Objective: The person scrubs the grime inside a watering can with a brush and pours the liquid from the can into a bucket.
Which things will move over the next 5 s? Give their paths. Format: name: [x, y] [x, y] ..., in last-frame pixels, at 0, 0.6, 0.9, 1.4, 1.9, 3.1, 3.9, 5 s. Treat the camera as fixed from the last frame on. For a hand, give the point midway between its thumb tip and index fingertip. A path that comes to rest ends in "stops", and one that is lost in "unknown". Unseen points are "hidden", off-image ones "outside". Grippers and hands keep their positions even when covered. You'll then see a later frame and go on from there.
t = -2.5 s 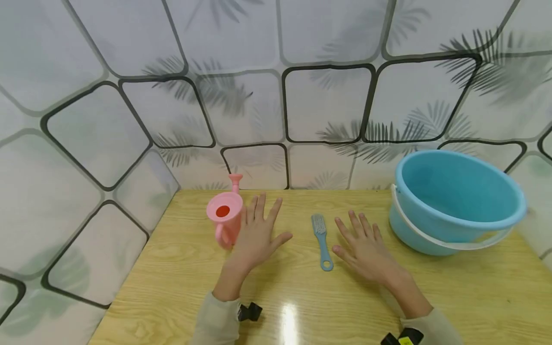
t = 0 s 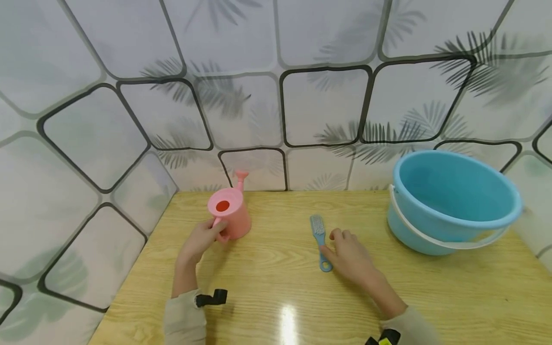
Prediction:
pink watering can: [230, 212] [235, 208] [245, 205] [258, 197] [267, 198] [270, 201] [278, 202] [289, 210]
blue scrub brush: [321, 241] [321, 240] [322, 239] [321, 239] [324, 237] [337, 220] [327, 209] [325, 219]
left hand: [226, 228] [230, 221] [240, 218] [254, 217] [263, 219] [267, 219] [273, 226] [282, 236]
right hand: [326, 243] [321, 240] [321, 239] [324, 253] [330, 250] [344, 230] [342, 224] [343, 219]

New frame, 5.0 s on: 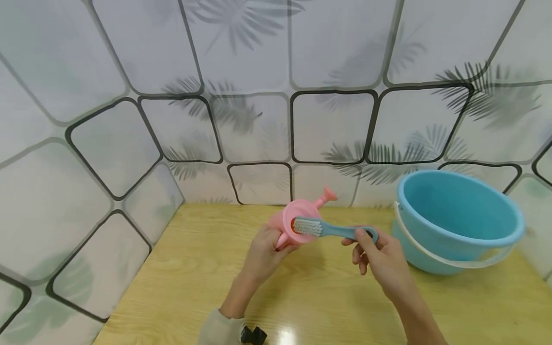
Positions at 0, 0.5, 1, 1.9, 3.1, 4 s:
pink watering can: [298, 219] [302, 221] [305, 224] [314, 227] [313, 227] [318, 228]
blue scrub brush: [333, 230] [336, 225] [327, 231] [318, 240] stops
left hand: [288, 248] [294, 247] [298, 248] [309, 251] [308, 250] [314, 251]
right hand: [350, 230] [353, 223] [337, 231] [328, 249] [330, 248] [333, 245]

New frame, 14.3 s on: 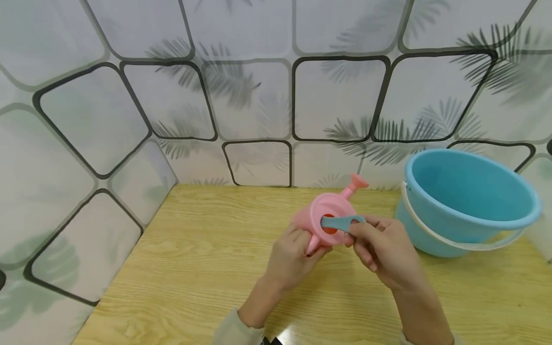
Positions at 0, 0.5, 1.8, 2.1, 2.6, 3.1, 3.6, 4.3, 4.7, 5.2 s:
pink watering can: [325, 218] [327, 218] [331, 221] [332, 220] [331, 220] [332, 223] [332, 228] [324, 214] stops
blue scrub brush: [331, 222] [332, 224] [335, 228] [337, 229] [336, 227] [337, 232] [336, 236] [332, 227] [325, 226] [331, 227]
left hand: [322, 248] [324, 247] [325, 252] [326, 251] [325, 249] [322, 254] [322, 255] [311, 244] stops
right hand: [346, 232] [348, 231] [350, 223] [353, 223] [354, 221] [351, 221] [342, 229] [343, 227] [331, 227] [338, 230]

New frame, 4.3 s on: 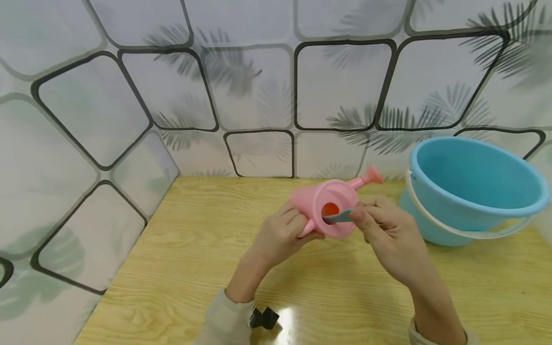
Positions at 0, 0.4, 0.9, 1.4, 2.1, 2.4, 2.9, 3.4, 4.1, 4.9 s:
right hand: [346, 218] [333, 217] [341, 220] [333, 219] [343, 220] [334, 220] [332, 225] [331, 227] [331, 229] [338, 227]

